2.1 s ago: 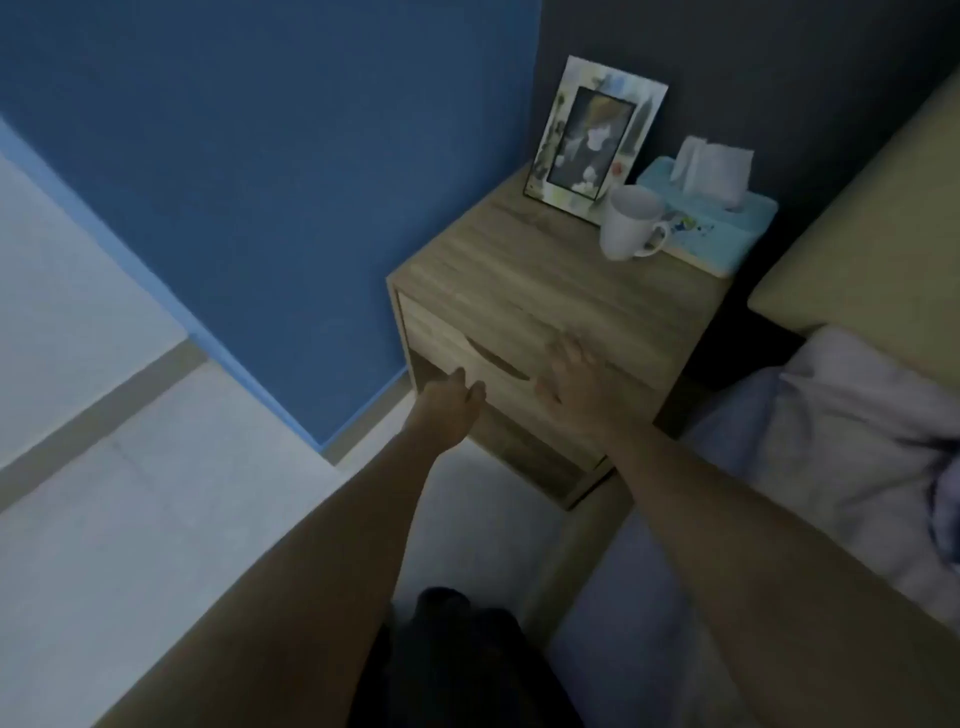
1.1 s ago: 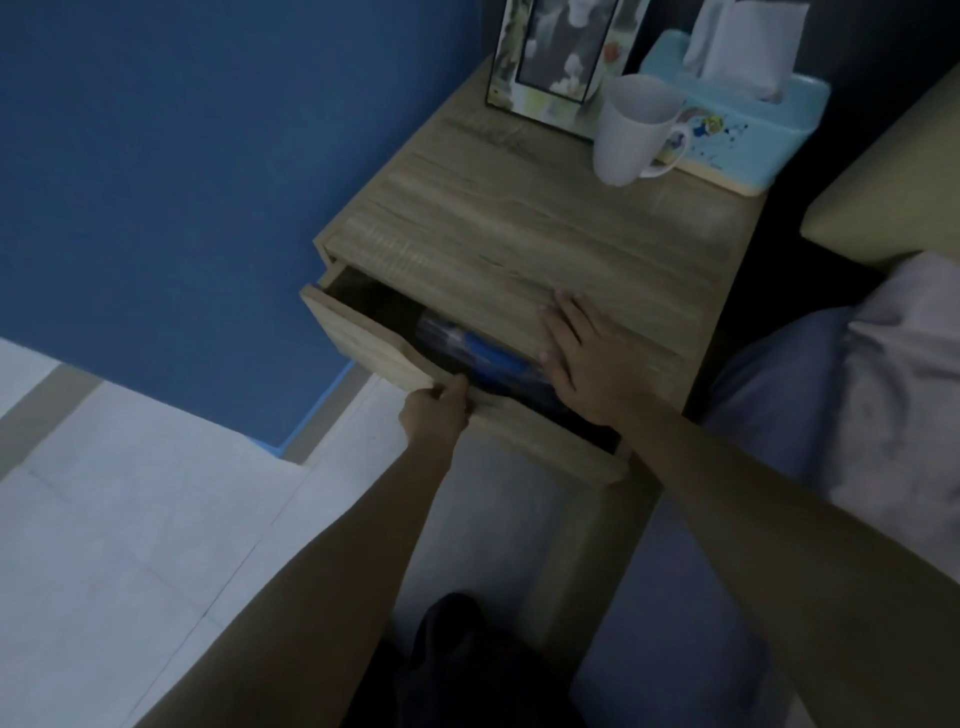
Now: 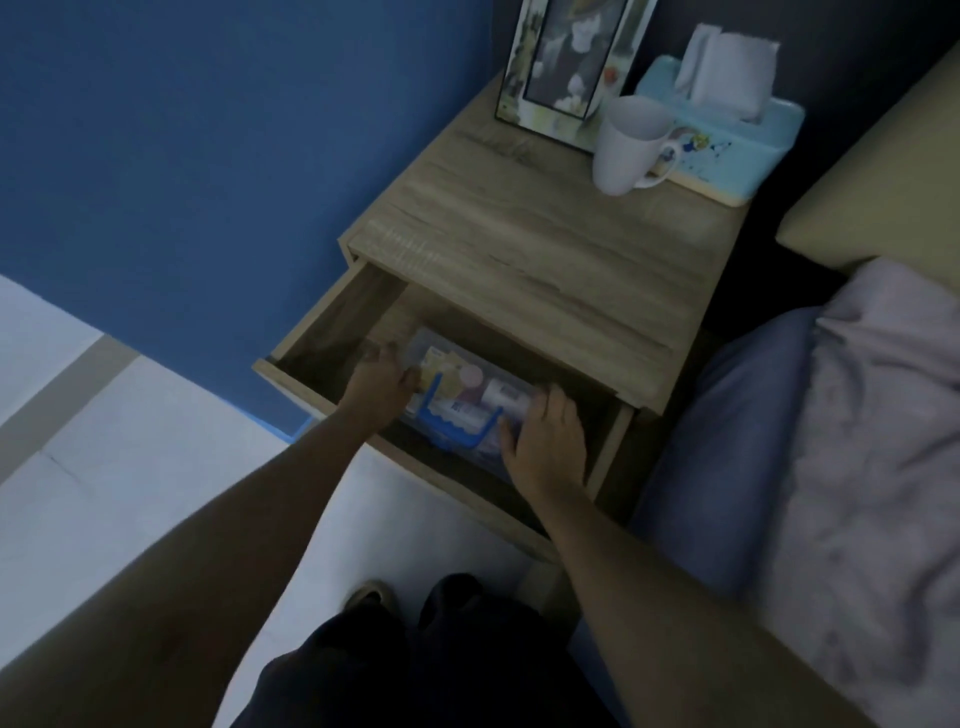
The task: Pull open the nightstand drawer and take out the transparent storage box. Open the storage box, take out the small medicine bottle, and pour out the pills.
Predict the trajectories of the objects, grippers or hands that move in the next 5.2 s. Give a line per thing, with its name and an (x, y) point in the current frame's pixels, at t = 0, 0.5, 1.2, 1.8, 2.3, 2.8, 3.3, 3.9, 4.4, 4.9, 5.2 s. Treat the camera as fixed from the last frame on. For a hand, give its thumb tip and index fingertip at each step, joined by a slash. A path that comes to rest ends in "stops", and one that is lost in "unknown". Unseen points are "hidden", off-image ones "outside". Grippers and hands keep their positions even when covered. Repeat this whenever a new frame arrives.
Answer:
transparent storage box with blue handle: (468, 405) (469, 399) (492, 251) (511, 207) (507, 210) (508, 206) (505, 208) (510, 197) (520, 192) stops
left hand: (413, 365)/(403, 362) (412, 368)/(392, 375) (417, 194)/(387, 240) (444, 177)/(424, 224) (467, 237)/(471, 279) (514, 240)/(527, 262) (488, 269)/(467, 270) (429, 235)/(407, 185) (463, 241)/(435, 191) (466, 241)/(432, 211) (470, 239)/(437, 210)
right hand: (500, 417)/(538, 392) (493, 419)/(560, 393) (561, 241)/(616, 228) (576, 179)/(603, 177) (568, 186)/(586, 187) (565, 186)/(585, 190) (566, 184)/(575, 179) (556, 234)/(568, 159) (584, 59)/(577, 35) (545, 76)/(566, 17) (547, 121)/(559, 74)

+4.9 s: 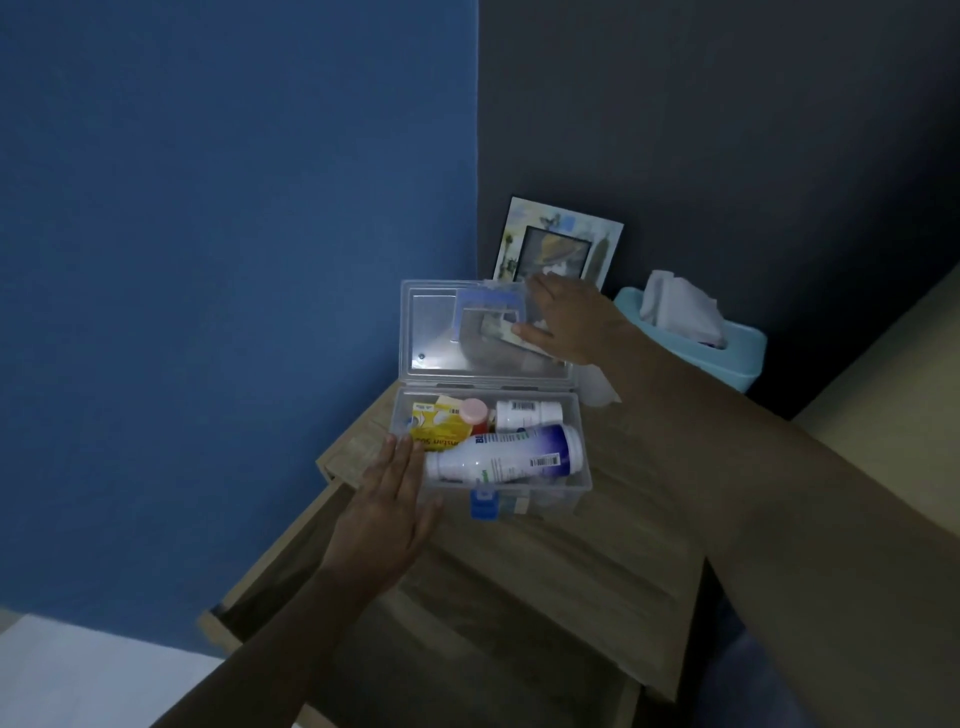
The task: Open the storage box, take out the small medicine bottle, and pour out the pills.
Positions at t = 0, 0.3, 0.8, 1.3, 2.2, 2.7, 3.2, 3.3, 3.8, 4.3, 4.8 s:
small clear pill bottle: (474, 419) (474, 419) (476, 417) (462, 422) (572, 516) (598, 526) (599, 514) (600, 512) (601, 527) (605, 524) (636, 532)
pink bottle cap: (474, 410) (474, 410) (476, 410) (462, 415) (554, 488) (573, 493) (578, 488) (580, 488) (584, 507) (589, 505) (600, 483)
left hand: (439, 489)/(409, 445) (441, 492)/(414, 445) (466, 409)/(477, 394) (462, 428)/(456, 417) (571, 529)/(571, 500) (608, 538)/(593, 517) (602, 520)/(603, 498) (600, 514)/(593, 503) (602, 515)/(591, 496) (610, 534)/(595, 505) (614, 500)/(614, 500)
right hand: (517, 326)/(534, 277) (520, 368)/(530, 324) (519, 450)/(518, 405) (518, 449)/(518, 404) (578, 558)/(585, 497) (592, 557)/(595, 507) (591, 533)/(598, 494) (592, 537)/(599, 495) (598, 549)/(609, 504) (600, 549)/(614, 506) (611, 550)/(635, 522)

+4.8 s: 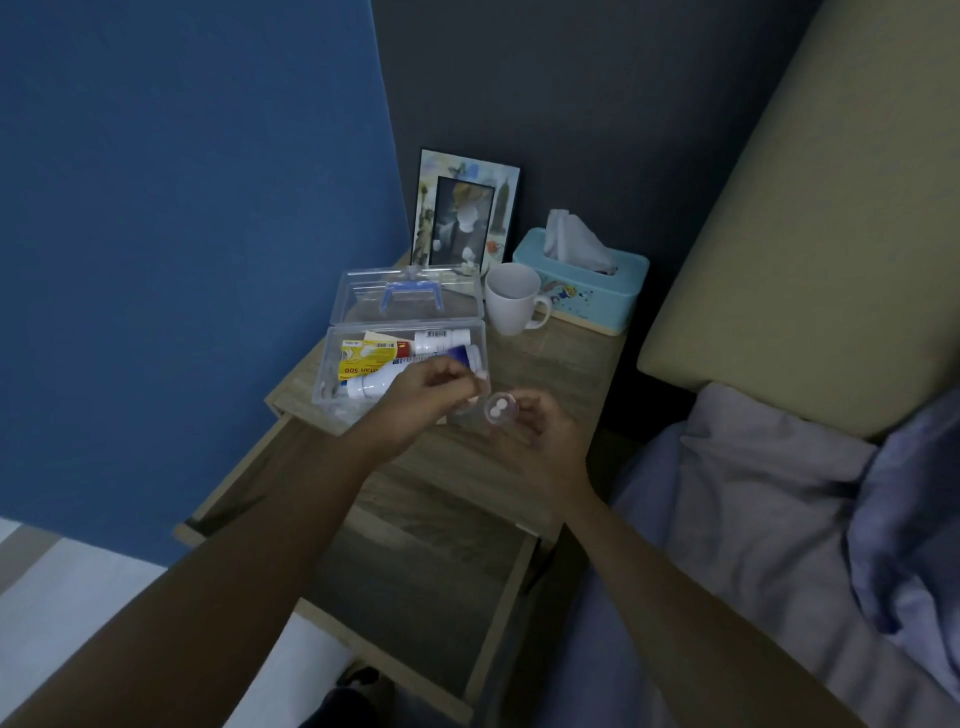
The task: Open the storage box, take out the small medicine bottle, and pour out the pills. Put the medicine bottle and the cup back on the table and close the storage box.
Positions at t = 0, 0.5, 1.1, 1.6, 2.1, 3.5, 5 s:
small clear pill bottle: (501, 408) (519, 442) (512, 448) stops
pink bottle cap: (478, 378) (473, 455) (478, 446) stops
white mug: (513, 297) (513, 297) (513, 297) (513, 297) (513, 297) (535, 370) (476, 363)
left hand: (481, 385)/(484, 387) (485, 464)/(472, 447) (481, 463)/(474, 433) (478, 473)/(468, 435) (457, 466)/(456, 473) (459, 463)/(446, 469) (331, 336)/(312, 327)
right hand: (486, 425)/(501, 402) (507, 460)/(513, 433) (505, 468)/(518, 436) (515, 478)/(524, 437) (545, 321)/(557, 321) (577, 377)/(571, 388) (459, 276)/(480, 287)

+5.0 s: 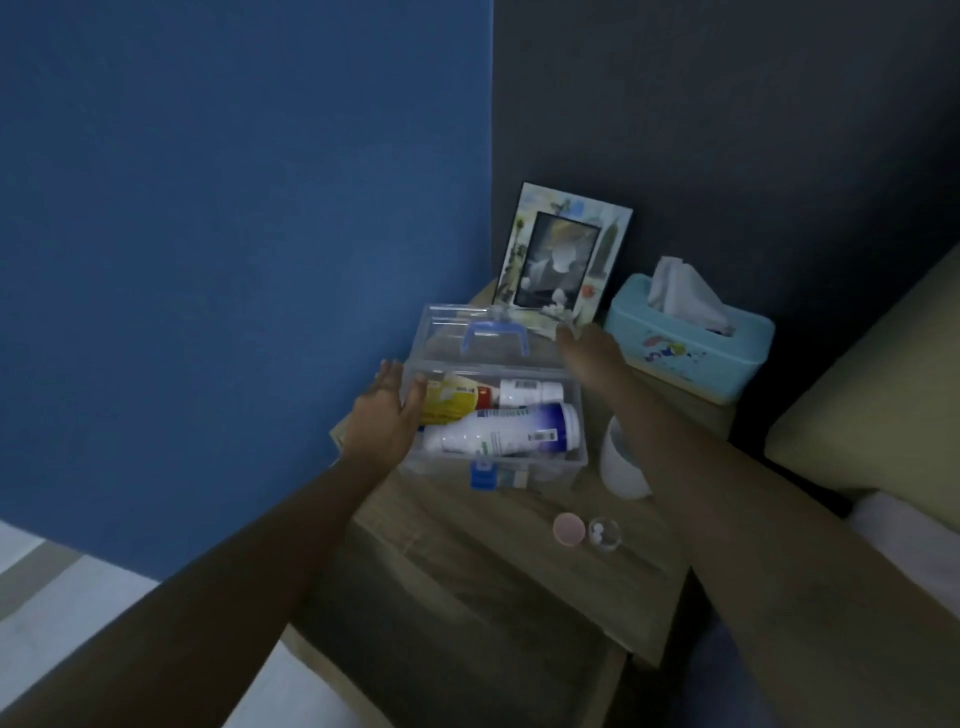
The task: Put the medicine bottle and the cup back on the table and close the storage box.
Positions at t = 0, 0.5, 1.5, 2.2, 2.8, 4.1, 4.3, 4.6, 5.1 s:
transparent storage box with blue handle: (494, 408) (497, 411) (489, 420) (486, 421) (487, 421) (486, 420) (487, 420) (486, 419) (475, 421)
left hand: (417, 379)/(395, 365) (388, 376)/(410, 400) (420, 395)/(436, 412) (473, 487)/(479, 473) (467, 478)/(486, 485) (475, 481)/(486, 486) (473, 484)/(484, 488) (473, 475)/(477, 479) (417, 401)/(396, 388)
right hand: (560, 324)/(578, 336) (570, 284)/(576, 304) (532, 440)/(526, 384) (526, 456)/(513, 391) (494, 471)/(509, 391) (489, 454)/(509, 392) (489, 455)/(509, 392) (490, 452)/(510, 392) (508, 403)/(553, 367)

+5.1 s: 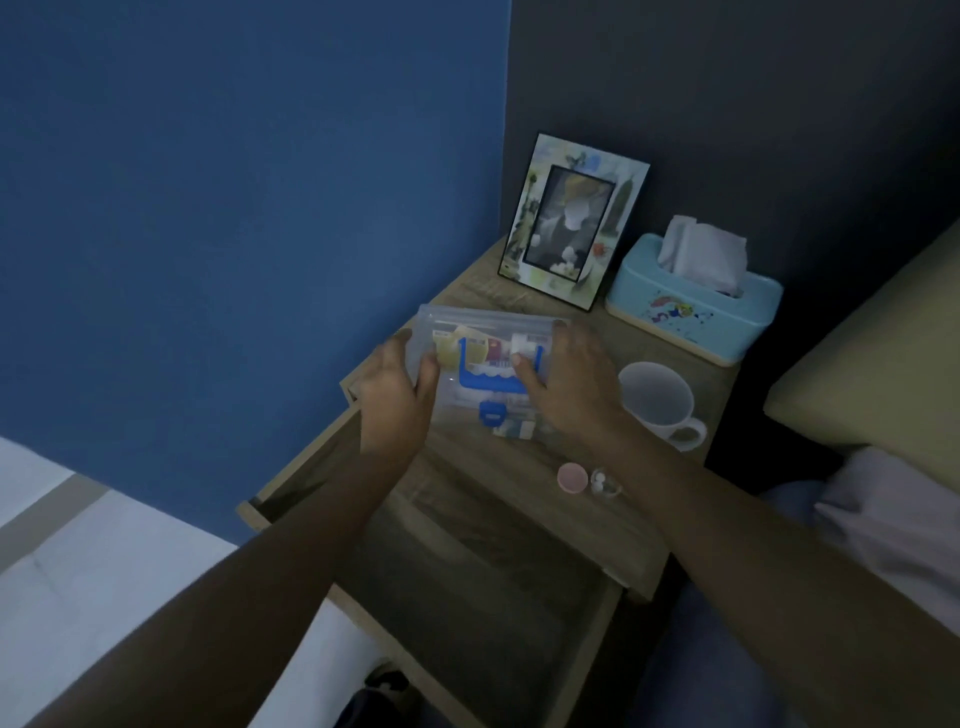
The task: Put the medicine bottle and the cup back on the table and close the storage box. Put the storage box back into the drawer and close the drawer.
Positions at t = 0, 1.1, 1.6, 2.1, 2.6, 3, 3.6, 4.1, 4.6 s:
wooden nightstand drawer: (446, 570) (446, 570) (446, 570) (446, 570) (446, 570) (446, 570) (423, 594) (442, 551) (464, 510)
transparent storage box with blue handle: (485, 371) (439, 361) outside (418, 685) (411, 568) (418, 570) (398, 612) (398, 612) hidden
left hand: (428, 349)/(407, 338) (387, 321)/(369, 359) (340, 453)/(299, 508) (390, 511)/(369, 531) (386, 506)/(366, 513) (387, 514)/(374, 512) (280, 530)/(267, 522) (307, 483)/(328, 495) (366, 404)/(385, 417)
right hand: (516, 354)/(561, 321) (469, 339)/(557, 308) (442, 512)/(581, 473) (452, 584)/(576, 568) (438, 564)/(534, 555) (435, 571)/(529, 555) (454, 501)/(489, 458) (478, 508)/(494, 465) (480, 508)/(494, 465)

